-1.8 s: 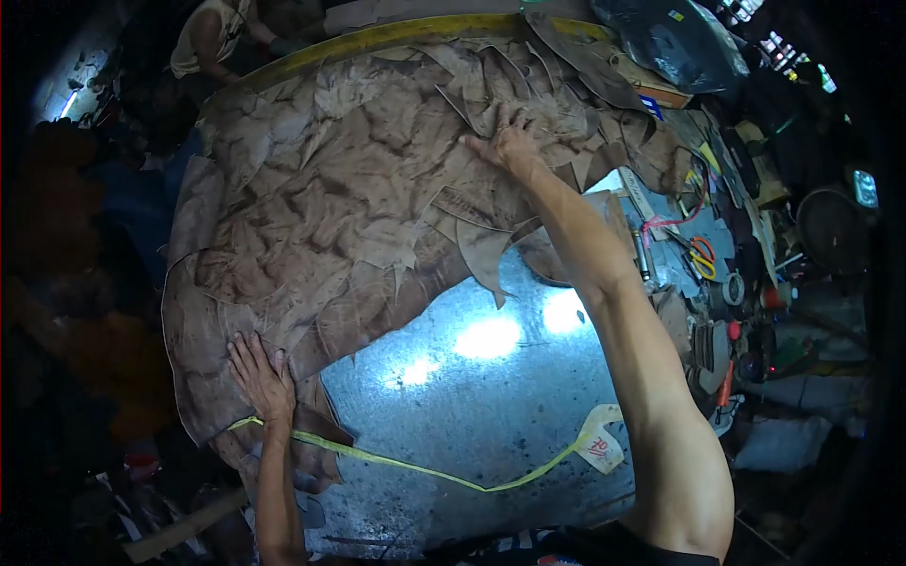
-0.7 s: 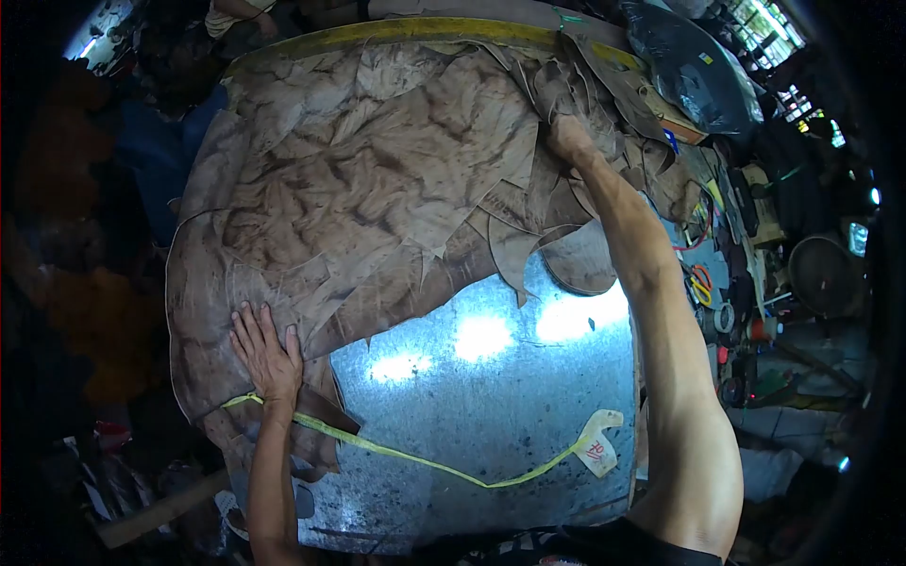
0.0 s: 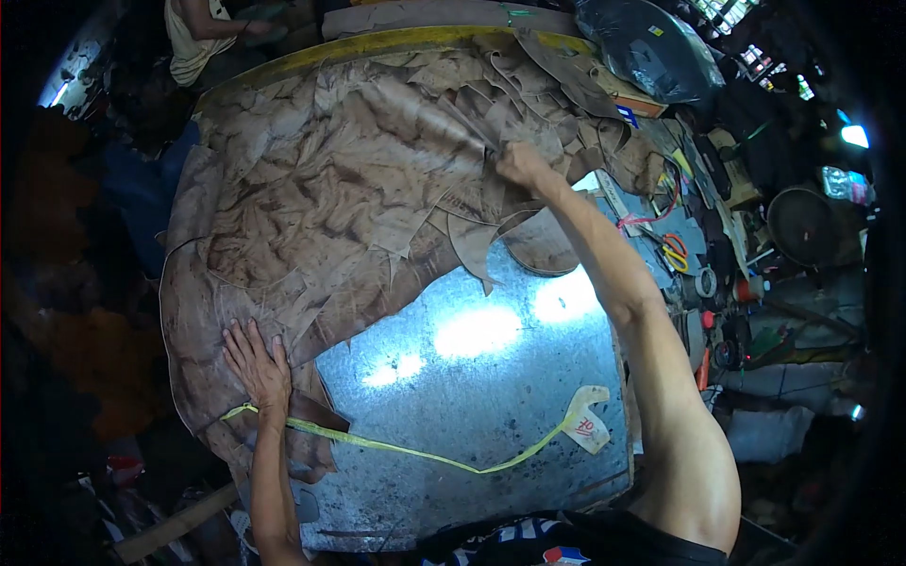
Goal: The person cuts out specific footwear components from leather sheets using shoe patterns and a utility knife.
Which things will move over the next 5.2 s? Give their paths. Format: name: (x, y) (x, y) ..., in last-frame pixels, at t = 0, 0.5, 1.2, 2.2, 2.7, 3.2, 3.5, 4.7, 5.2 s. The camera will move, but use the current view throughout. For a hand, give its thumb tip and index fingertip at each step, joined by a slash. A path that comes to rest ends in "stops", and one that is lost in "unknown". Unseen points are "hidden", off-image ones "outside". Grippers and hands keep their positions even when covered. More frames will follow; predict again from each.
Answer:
large wrinkled brown leather hide: (354, 198) (323, 206) (323, 262) (480, 450) (474, 450) (477, 458) (498, 430) (516, 391) (516, 391)
yellow plastic tie strap: (413, 453) (413, 453) (413, 453) (339, 446) (354, 556) outside hidden hidden hidden
stack of cut leather shoe uppers: (541, 245) (541, 245) (541, 245) hidden hidden hidden hidden (575, 265) (645, 285)
left hand: (273, 340)/(248, 320) (289, 317)/(278, 331) (385, 397)/(371, 401) (369, 473)/(373, 465) outside outside (408, 524)/(401, 505) (514, 523)/(508, 496) (514, 524)/(509, 497)
right hand: (496, 169)/(507, 169) (485, 161)/(495, 164) (498, 180)/(515, 167) (531, 497)/(537, 473) (525, 498)/(521, 480) (527, 492)/(528, 481) (537, 490)/(552, 465) (566, 243)/(554, 241) (653, 260)/(652, 242)

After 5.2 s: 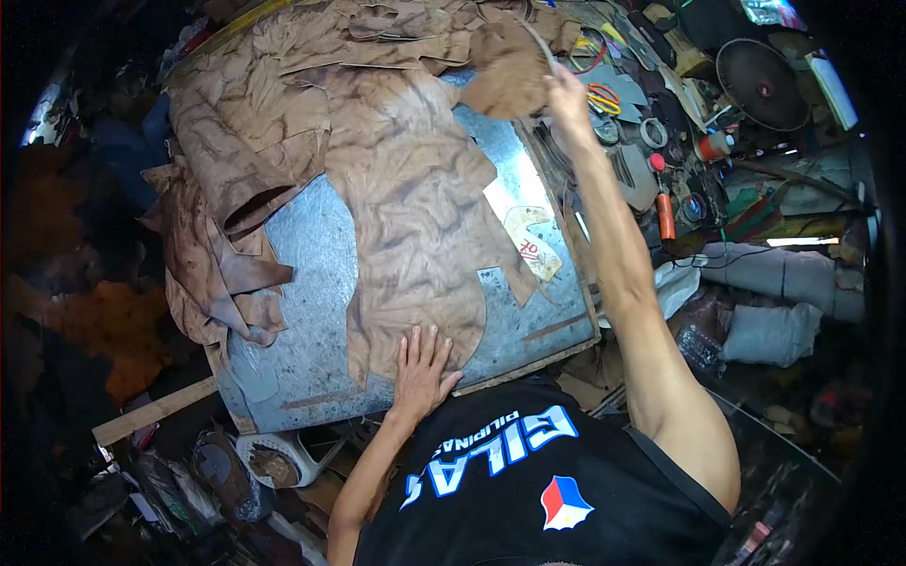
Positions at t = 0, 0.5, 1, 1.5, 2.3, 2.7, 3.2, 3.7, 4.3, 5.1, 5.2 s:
stack of cut leather shoe uppers: (505, 76) (427, 292) (424, 320) (403, 338) (391, 345) (372, 359) (348, 375) (358, 362) (352, 344) (370, 336) (369, 333)
left hand: (460, 375)/(448, 340) (380, 266)/(357, 224) (389, 289)/(389, 274) (368, 293)/(373, 269) (345, 365)/(281, 321) (310, 348)/(322, 327) (275, 376)/(296, 369) (274, 359)/(299, 355) (290, 335)/(307, 334) (307, 315)/(323, 318) (307, 315)/(323, 317)
right hand: (544, 79)/(541, 67) (498, 292)/(481, 270) (466, 329)/(462, 306) (454, 343)/(448, 325) (453, 356)/(451, 326) (432, 359)/(438, 323) (408, 363)/(401, 336) (417, 349)/(412, 324) (406, 345)/(402, 318) (406, 319)/(419, 287) (405, 316)/(420, 284)

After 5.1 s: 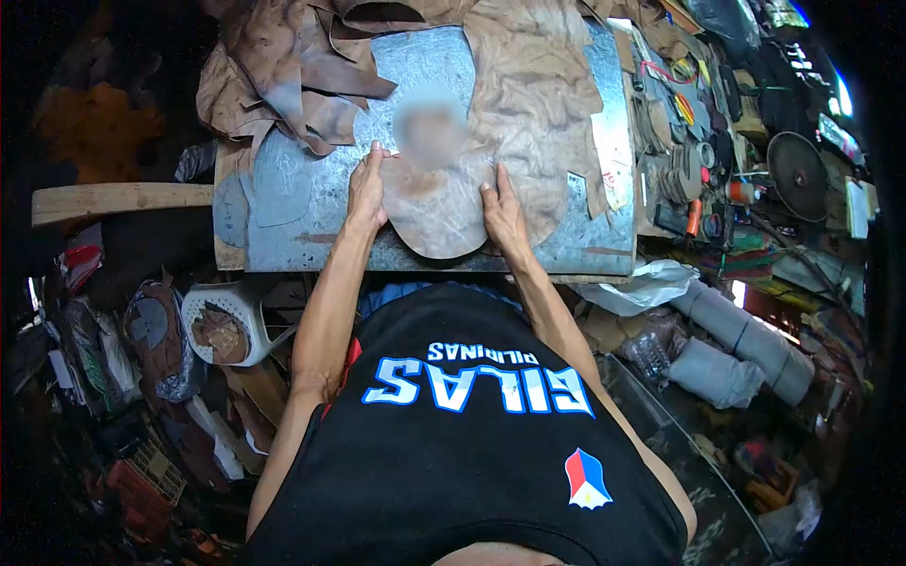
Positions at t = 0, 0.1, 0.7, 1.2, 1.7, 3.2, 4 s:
stack of cut leather shoe uppers: (436, 191) (435, 188) (412, 195) (319, 238) (340, 217) (252, 313) (231, 365)
stack of cut leather shoe uppers: (219, 334) (219, 334) (219, 334) (219, 334) (214, 335) (194, 360) (194, 360)
left hand: (377, 143)/(389, 155) (377, 143)/(390, 154) (322, 195)/(342, 194) (224, 344)/(221, 346) (219, 338)/(209, 323) (212, 364)/(215, 349) (221, 380)/(217, 365)
right hand: (486, 186)/(502, 165) (485, 183)/(502, 163) (462, 229)/(446, 204) (365, 241)/(362, 223) (389, 217)/(393, 223) (266, 276)/(268, 265) (197, 372)/(195, 364)

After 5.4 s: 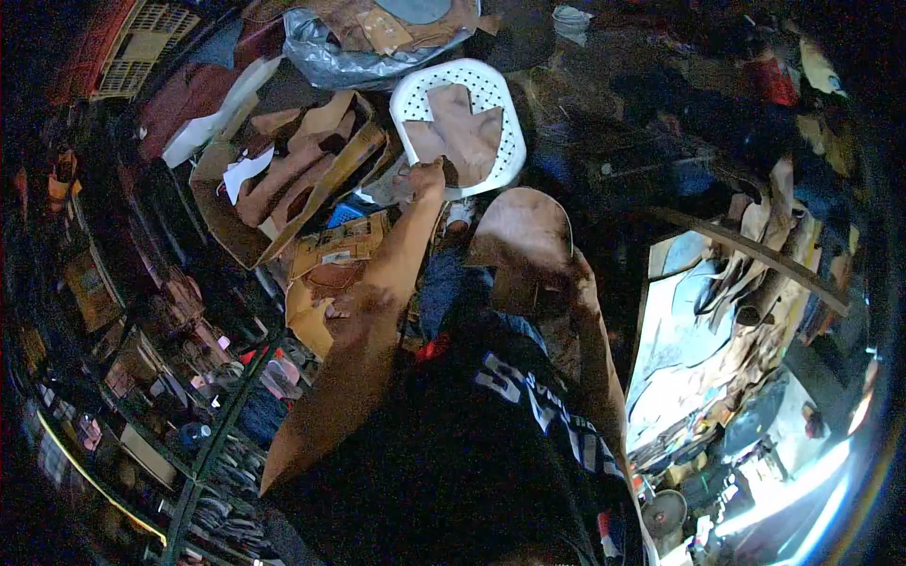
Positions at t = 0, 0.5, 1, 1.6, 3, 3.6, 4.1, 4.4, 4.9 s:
stack of cut leather shoe uppers: (524, 243) (522, 246) (503, 214) (472, 135) (472, 135) (477, 133) (480, 135) (484, 144) (478, 136)
stack of cut leather shoe uppers: (456, 137) (457, 135) (403, 136) (311, 195) (535, 277) (539, 344) stops
left hand: (438, 158)/(432, 162) (439, 154)/(429, 153) (377, 171)/(373, 158) (295, 233)/(290, 223) (488, 212)/(480, 174) (475, 174)/(464, 167) (467, 112)/(457, 106) (476, 124)/(466, 115) (484, 176)/(475, 171)
right hand: (573, 276)/(570, 244) (564, 267)/(561, 246) (550, 223)/(545, 206) (541, 163)/(546, 149) (550, 303)/(556, 285) (551, 360)/(555, 347) (559, 365)/(559, 349) (557, 365)/(560, 347) (551, 365)/(559, 347)

